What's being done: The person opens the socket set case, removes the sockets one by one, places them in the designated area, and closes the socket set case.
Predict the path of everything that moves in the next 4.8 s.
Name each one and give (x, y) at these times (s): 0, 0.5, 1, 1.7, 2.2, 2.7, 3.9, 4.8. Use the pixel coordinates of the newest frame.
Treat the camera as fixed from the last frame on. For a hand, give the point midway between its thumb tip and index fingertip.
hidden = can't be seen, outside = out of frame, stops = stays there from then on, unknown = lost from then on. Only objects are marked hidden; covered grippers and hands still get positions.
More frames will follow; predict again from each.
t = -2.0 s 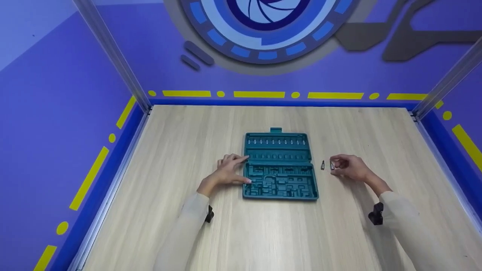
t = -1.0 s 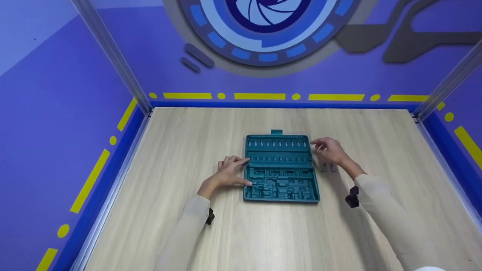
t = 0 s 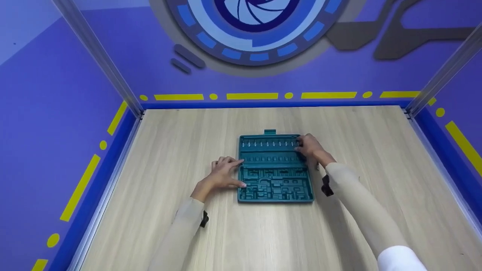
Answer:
small silver bit socket: hidden hidden (298, 143) (299, 143) (299, 141) (301, 139) (313, 159) (323, 159)
right hand: (299, 146) (299, 145) (300, 146) (301, 144) (301, 144) (302, 140) (313, 155) (324, 161)

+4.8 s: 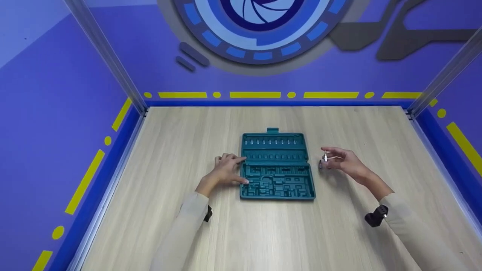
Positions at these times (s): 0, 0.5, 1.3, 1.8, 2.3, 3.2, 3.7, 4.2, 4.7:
small silver bit socket: (325, 157) (334, 157) (336, 165) (334, 166) (334, 165) hidden hidden hidden hidden
right hand: (326, 159) (335, 158) (337, 167) (335, 167) (336, 167) (311, 154) (294, 158) (299, 145) (297, 143)

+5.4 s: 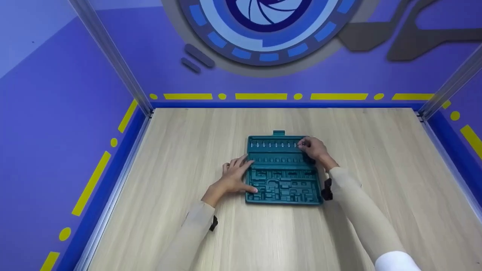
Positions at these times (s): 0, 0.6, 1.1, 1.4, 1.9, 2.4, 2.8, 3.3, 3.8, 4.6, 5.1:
small silver bit socket: (300, 146) (301, 146) (306, 141) (308, 146) (315, 158) (327, 159) (339, 160) (356, 162) (361, 168) (353, 174) (352, 171)
right hand: (301, 149) (303, 147) (307, 140) (310, 144) (316, 154) (327, 160) (339, 161) (354, 164) (360, 170) (352, 176) (349, 173)

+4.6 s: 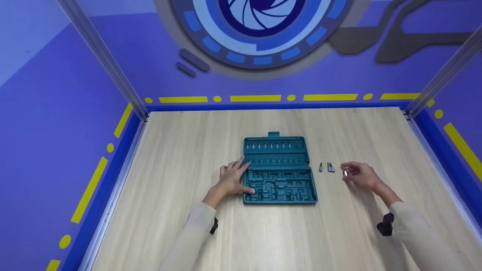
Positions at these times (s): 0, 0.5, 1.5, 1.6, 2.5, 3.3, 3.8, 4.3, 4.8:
right hand: (345, 174) (342, 171) (339, 169) (338, 169) (341, 164) (297, 145) (292, 146) stops

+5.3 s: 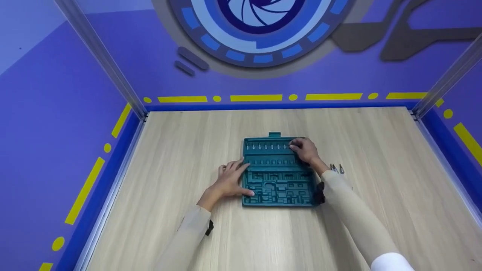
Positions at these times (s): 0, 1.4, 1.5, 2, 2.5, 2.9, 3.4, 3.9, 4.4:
small silver bit socket: (291, 146) (314, 155) (316, 155) (324, 159) (334, 160) (344, 161) (351, 162) (353, 165) (349, 169)
right hand: (294, 148) (314, 153) (316, 153) (325, 159) (336, 161) (346, 161) (352, 163) (354, 167) (348, 171)

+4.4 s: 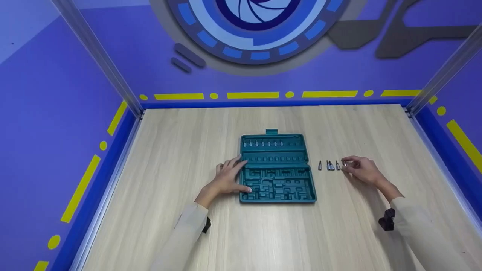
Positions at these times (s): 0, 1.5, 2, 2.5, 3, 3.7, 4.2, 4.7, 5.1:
right hand: (344, 167) (345, 162) (324, 154) (291, 143) (286, 143) (285, 143) (283, 145) (284, 145) (291, 147)

